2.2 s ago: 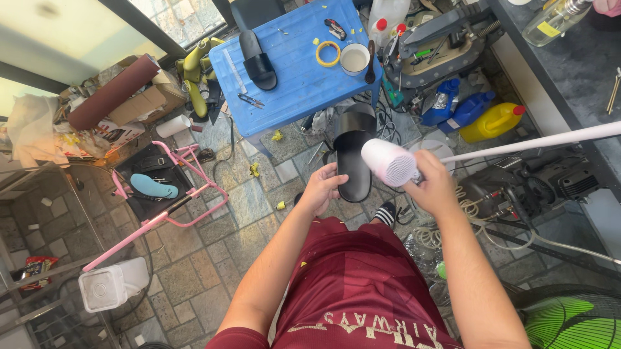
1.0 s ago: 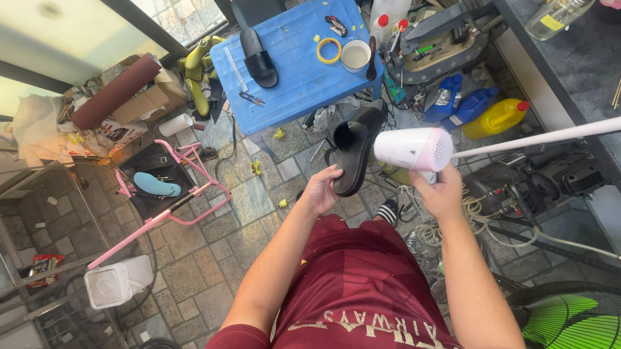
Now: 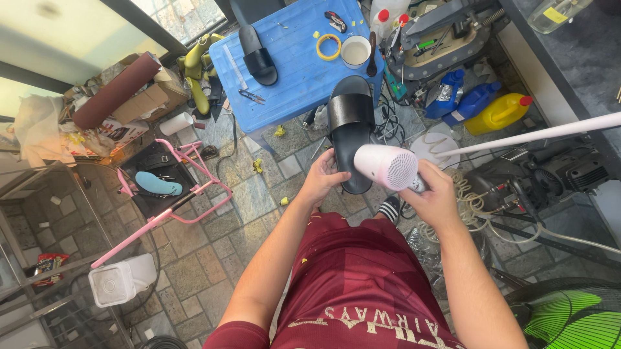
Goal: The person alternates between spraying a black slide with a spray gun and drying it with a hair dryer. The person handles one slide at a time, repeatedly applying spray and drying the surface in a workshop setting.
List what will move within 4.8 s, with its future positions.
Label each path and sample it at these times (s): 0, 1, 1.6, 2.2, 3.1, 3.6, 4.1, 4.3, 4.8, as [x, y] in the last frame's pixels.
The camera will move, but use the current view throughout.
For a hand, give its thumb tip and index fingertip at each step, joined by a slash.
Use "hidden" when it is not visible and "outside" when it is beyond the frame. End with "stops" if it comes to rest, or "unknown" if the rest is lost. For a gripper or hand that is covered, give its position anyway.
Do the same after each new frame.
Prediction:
black slide sandal: [351, 132] [361, 143] [358, 150] [354, 148] [333, 141] [314, 141] [307, 133] [304, 134] [298, 137]
pink and white hair dryer: [388, 168] [381, 158] [382, 151] [373, 150] [349, 162] [332, 166] [327, 160] [325, 162] [317, 159]
left hand: [349, 174]/[345, 147] [354, 176]/[357, 161] [352, 175]/[358, 162] [349, 172]/[354, 159] [341, 178]/[331, 159] [321, 178]/[316, 162] [316, 168]/[309, 151] [314, 167]/[302, 149] [311, 170]/[297, 152]
right hand: [396, 187]/[403, 166] [390, 182]/[392, 160] [387, 175]/[391, 151] [386, 174]/[390, 154] [364, 187]/[366, 165] [346, 185]/[347, 165] [345, 175]/[343, 155] [344, 178]/[339, 157] [339, 176]/[333, 156]

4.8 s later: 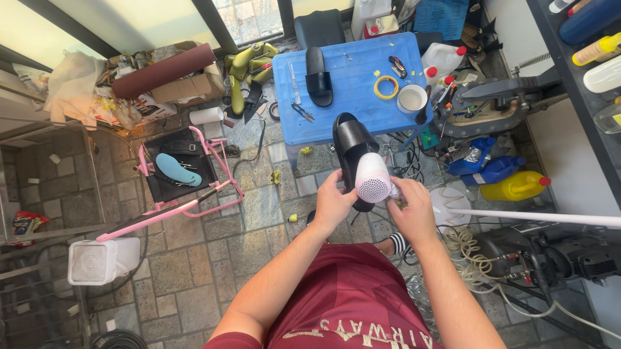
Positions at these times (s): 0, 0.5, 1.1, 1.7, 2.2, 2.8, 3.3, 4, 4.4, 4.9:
black slide sandal: [354, 154] [357, 150] [363, 144] [360, 151] [361, 151] [359, 151] [346, 144] [361, 91] [363, 83] [357, 77]
pink and white hair dryer: [374, 178] [371, 180] [379, 173] [382, 168] [382, 168] [389, 177] [448, 192] [458, 195] [436, 210] [393, 195]
left hand: [360, 188]/[348, 168] [359, 187]/[351, 168] [362, 188]/[357, 165] [357, 185]/[355, 165] [357, 184]/[356, 165] [351, 183]/[351, 166] [343, 161]/[341, 154] [361, 111]/[357, 105] [364, 108]/[345, 106] [333, 98]/[325, 92]
right hand: [390, 200]/[391, 179] [380, 200]/[385, 182] [385, 193]/[390, 175] [387, 189]/[392, 172] [384, 186]/[391, 172] [394, 196]/[396, 172] [441, 217]/[450, 211] [444, 224]/[452, 225] [424, 240]/[438, 242] [398, 223]/[406, 219]

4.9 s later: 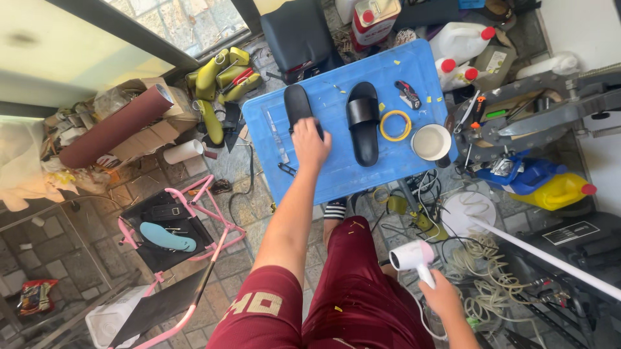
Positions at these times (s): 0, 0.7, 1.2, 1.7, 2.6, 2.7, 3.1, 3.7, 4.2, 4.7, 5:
black slide sandal: [302, 114] [302, 166] [275, 221] [376, 258] [462, 303] [453, 293] [436, 277] [489, 258] [618, 331] outside outside
pink and white hair dryer: [413, 258] [345, 196] [315, 154] stops
left hand: [327, 134]/[316, 126] [282, 146]/[294, 154] [237, 217]/[264, 203] [353, 286]/[361, 261] [318, 119]/[343, 117] [316, 113]/[343, 112] [311, 120]/[338, 110] [319, 132]/[337, 133] outside outside outside
right hand: [420, 285]/[428, 273] [358, 220]/[366, 203] [330, 185]/[334, 170] [416, 220]/[409, 208] [508, 308]/[506, 296] [499, 308]/[496, 296] [480, 291]/[477, 282] [523, 251]/[509, 236] [587, 295]/[579, 282] outside/[619, 348] outside

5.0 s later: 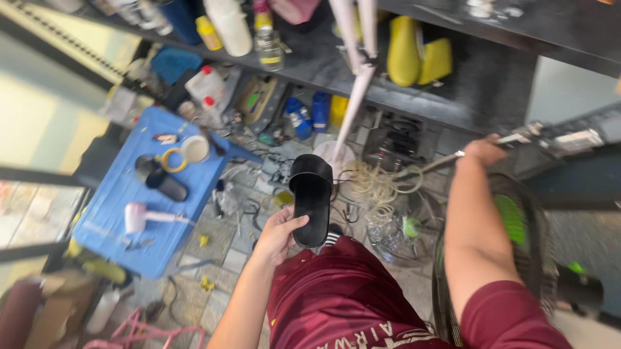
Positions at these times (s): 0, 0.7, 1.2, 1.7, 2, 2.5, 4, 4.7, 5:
black slide sandal: [310, 200] [241, 202] [222, 230] [213, 237] [215, 238] [215, 238] [196, 233] [185, 229] [184, 229]
metal spray gun with cup: [532, 136] [421, 165] [202, 243] [185, 244] [179, 252] [184, 243] [177, 251] [204, 234] [196, 239]
left hand: [306, 217]/[309, 207] [234, 220]/[244, 214] [215, 242]/[224, 238] [207, 249]/[214, 245] [207, 249]/[214, 245] [210, 248]/[210, 243] [212, 248]/[197, 247] [213, 251]/[194, 249] [214, 251]/[192, 249]
right hand: [505, 131]/[508, 146] [405, 172]/[420, 157] [247, 242]/[247, 239] [230, 243]/[236, 236] [227, 244]/[232, 234] [229, 243]/[236, 238] [227, 239]/[232, 233] [238, 233]/[251, 233] [236, 236]/[243, 230]

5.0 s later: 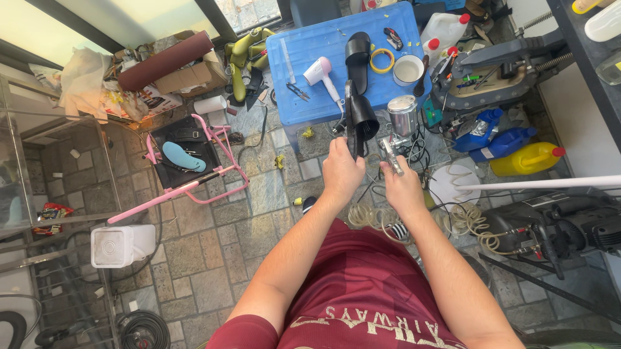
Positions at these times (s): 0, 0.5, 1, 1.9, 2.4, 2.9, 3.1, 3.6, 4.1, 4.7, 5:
black slide sandal: [358, 120] [359, 121] [362, 141] [364, 145] [364, 149] [364, 150] [364, 148] [368, 148] [372, 132] [370, 113] [371, 112]
metal spray gun with cup: [397, 141] [394, 142] [401, 142] [399, 136] [396, 139] [398, 139] [397, 137] [401, 136] [409, 138] [414, 139] [415, 138]
left hand: [360, 157]/[345, 140] [360, 157]/[346, 140] [358, 153]/[351, 146] [355, 149]/[358, 150] [354, 156]/[353, 147] [354, 160]/[354, 150] [355, 157]/[356, 154] [357, 151]/[360, 153] [370, 151]/[358, 139] [371, 154]/[358, 134] [371, 154]/[358, 133]
right hand: [384, 164]/[390, 165] [382, 166]/[388, 168] [386, 163]/[390, 161] [389, 160]/[395, 161] [385, 165]/[387, 162] [385, 163]/[388, 159] [386, 160]/[392, 161] [391, 160]/[397, 159] [396, 162]/[402, 162] [396, 160]/[399, 165] [396, 160]/[397, 173]

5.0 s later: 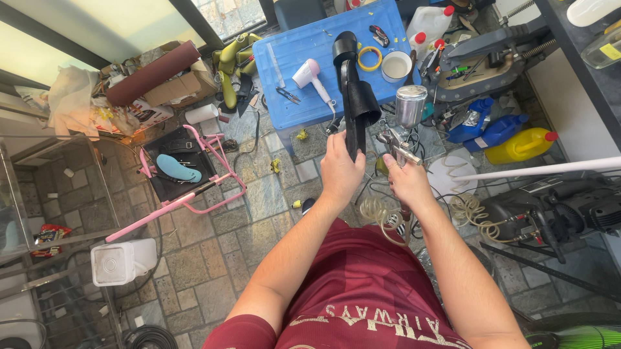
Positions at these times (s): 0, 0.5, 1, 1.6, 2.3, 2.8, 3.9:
black slide sandal: [357, 111] [358, 112] [358, 123] [369, 143] [371, 142] [373, 136] [378, 141]
left hand: [361, 152]/[346, 133] [361, 154]/[347, 134] [361, 151]/[345, 136] [361, 148]/[359, 145] [361, 146]/[364, 147] [365, 141]/[370, 144] [368, 144]/[373, 148]
right hand: [387, 157]/[389, 169] [383, 158]/[390, 160] [386, 155]/[388, 155] [386, 152]/[393, 155] [388, 151]/[396, 153] stops

